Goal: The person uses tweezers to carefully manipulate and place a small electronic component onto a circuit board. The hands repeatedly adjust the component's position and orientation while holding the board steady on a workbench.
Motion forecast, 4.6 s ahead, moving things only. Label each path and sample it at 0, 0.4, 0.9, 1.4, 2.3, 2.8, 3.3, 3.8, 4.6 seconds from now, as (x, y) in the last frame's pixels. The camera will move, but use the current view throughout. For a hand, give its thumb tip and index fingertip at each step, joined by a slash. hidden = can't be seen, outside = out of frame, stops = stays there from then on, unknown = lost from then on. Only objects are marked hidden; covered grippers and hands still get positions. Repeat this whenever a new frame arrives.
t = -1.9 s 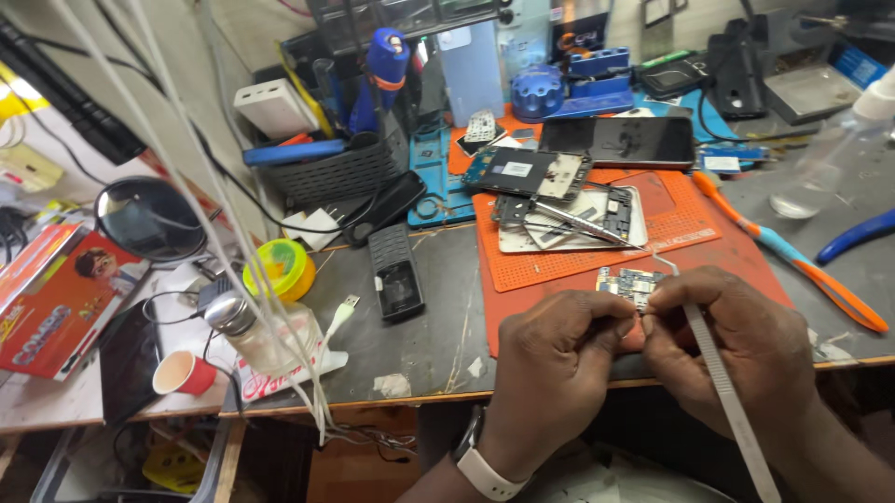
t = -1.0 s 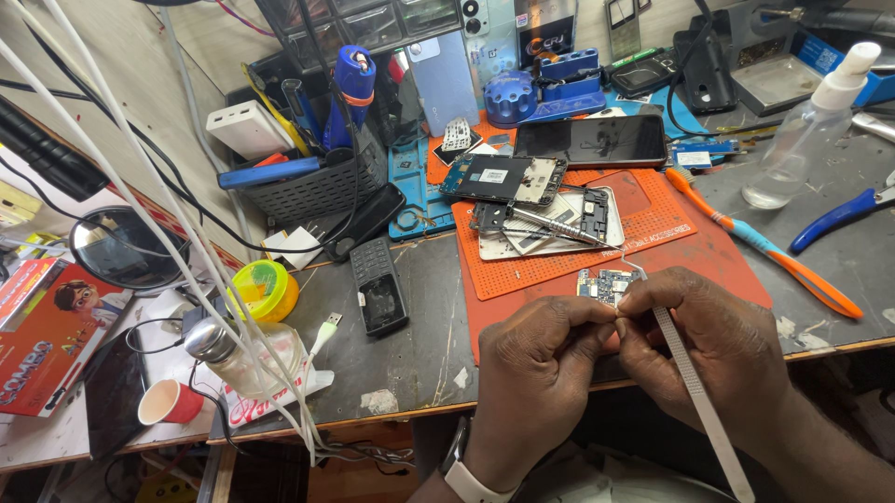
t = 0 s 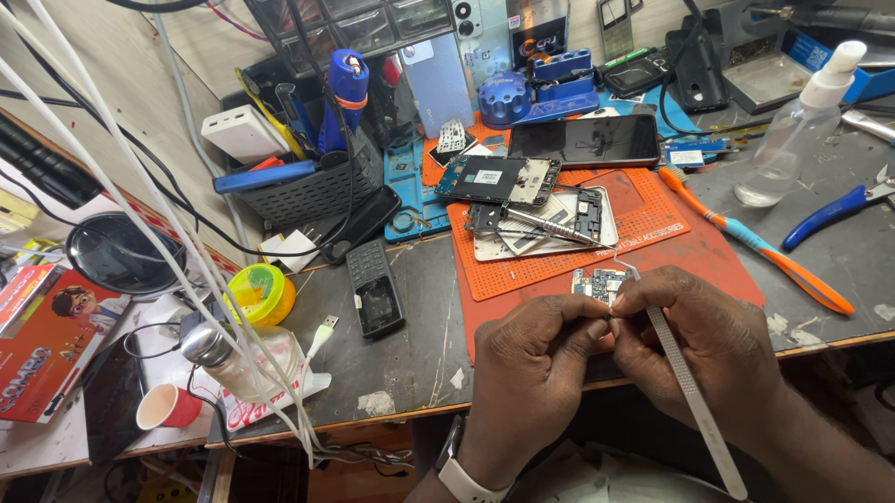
curved metal tweezers: (685, 380) (694, 365) (700, 361) (709, 358) (696, 360) (692, 360) (679, 369) (683, 365) (756, 342)
tiny round black electronic component: hidden (602, 313) (602, 312) (603, 312) (605, 309) (604, 309) (604, 312) (605, 310) (576, 298)
left hand: (599, 325)/(607, 311) (591, 323)/(596, 307) (595, 319)/(596, 307) (596, 319)/(601, 304) (599, 320)/(601, 302) (599, 318)/(601, 301) (599, 319)/(604, 305) (598, 319)/(602, 304) (569, 302)/(573, 281)
right hand: (613, 335)/(628, 304) (613, 327)/(623, 297) (617, 329)/(624, 299) (619, 327)/(625, 300) (612, 325)/(621, 296) (613, 323)/(622, 296) (611, 327)/(618, 297) (610, 326)/(622, 296) (691, 288)/(657, 248)

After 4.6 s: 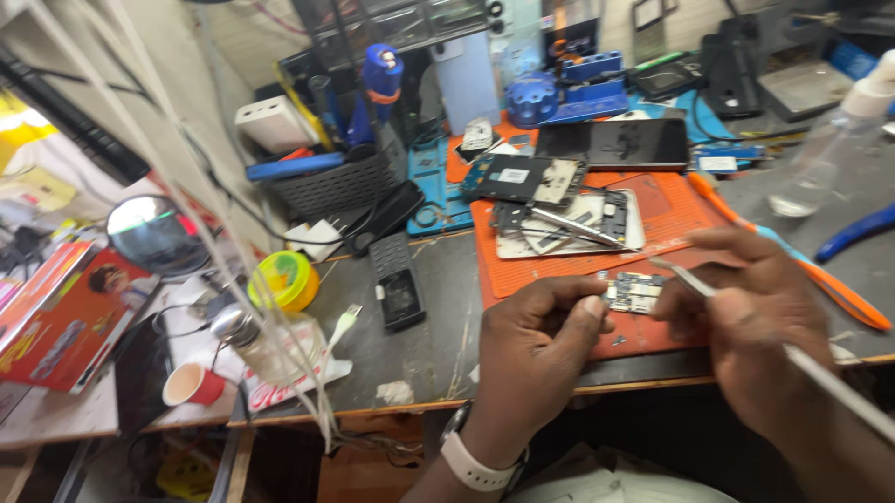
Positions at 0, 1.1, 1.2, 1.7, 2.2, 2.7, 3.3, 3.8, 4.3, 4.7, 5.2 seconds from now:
curved metal tweezers: (792, 352) (773, 333) (773, 337) (764, 349) (768, 338) (769, 342) (774, 344) (791, 348) (783, 364) (778, 354) (770, 363)
tiny round black electronic component: (604, 299) (602, 300) (603, 303) (607, 306) (613, 311) (614, 320) (619, 323) (607, 312) (609, 318) (601, 314) (606, 324)
left hand: (597, 303)/(601, 283) (604, 311)/(595, 297) (608, 313)/(596, 300) (612, 317)/(600, 301) (615, 324)/(606, 304) (612, 330)/(607, 309) (613, 332)/(611, 315) (600, 323)/(601, 301) (598, 326)/(602, 305) (594, 325)/(601, 303) (595, 332)/(608, 312)
right hand: (725, 295)/(690, 253) (689, 326)/(680, 306) (682, 321)/(673, 300) (677, 348)/(663, 319) (690, 343)/(669, 318) (689, 345)/(667, 323) (681, 342)/(668, 327) (730, 335)/(694, 317) (696, 354)/(693, 323) (703, 359)/(683, 335) (697, 363)/(674, 333)

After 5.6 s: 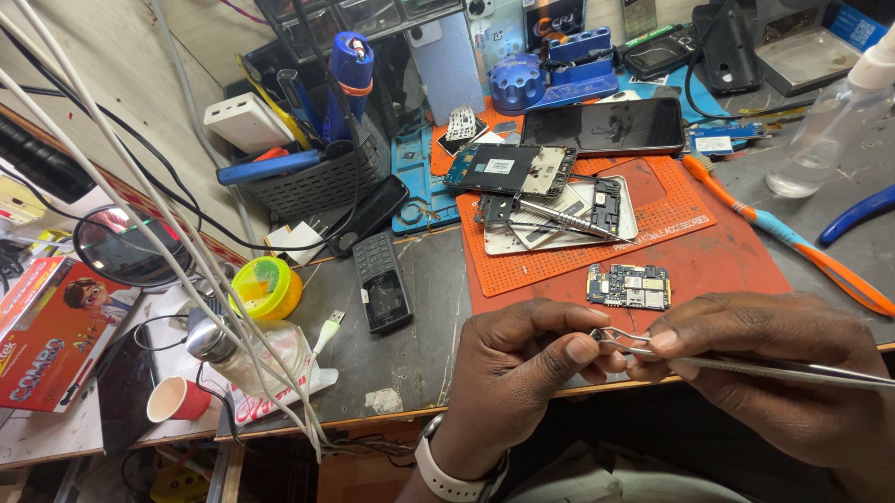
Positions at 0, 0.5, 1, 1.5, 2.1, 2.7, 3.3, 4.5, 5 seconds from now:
curved metal tweezers: (766, 367) (763, 372) (760, 380) (761, 377) (762, 374) (760, 376) (760, 379) (772, 332) (763, 340)
tiny round black electronic component: (596, 334) (596, 337) (596, 336) (599, 339) (601, 334) (600, 327) (595, 323) (586, 306) (593, 309)
left hand: (584, 342)/(600, 320) (582, 340)/(598, 325) (581, 341)/(600, 323) (584, 343)/(602, 326) (587, 341)/(606, 320) (589, 339)/(602, 316) (587, 336)/(594, 309) (575, 313)/(588, 295) (582, 315)/(590, 305)
right hand: (684, 370)/(659, 339) (687, 389)/(657, 348) (679, 383)/(654, 348) (681, 382)/(653, 347) (687, 374)/(659, 345) (680, 376)/(658, 345) (677, 373)/(655, 343) (666, 332)/(664, 308) (662, 342)/(651, 318)

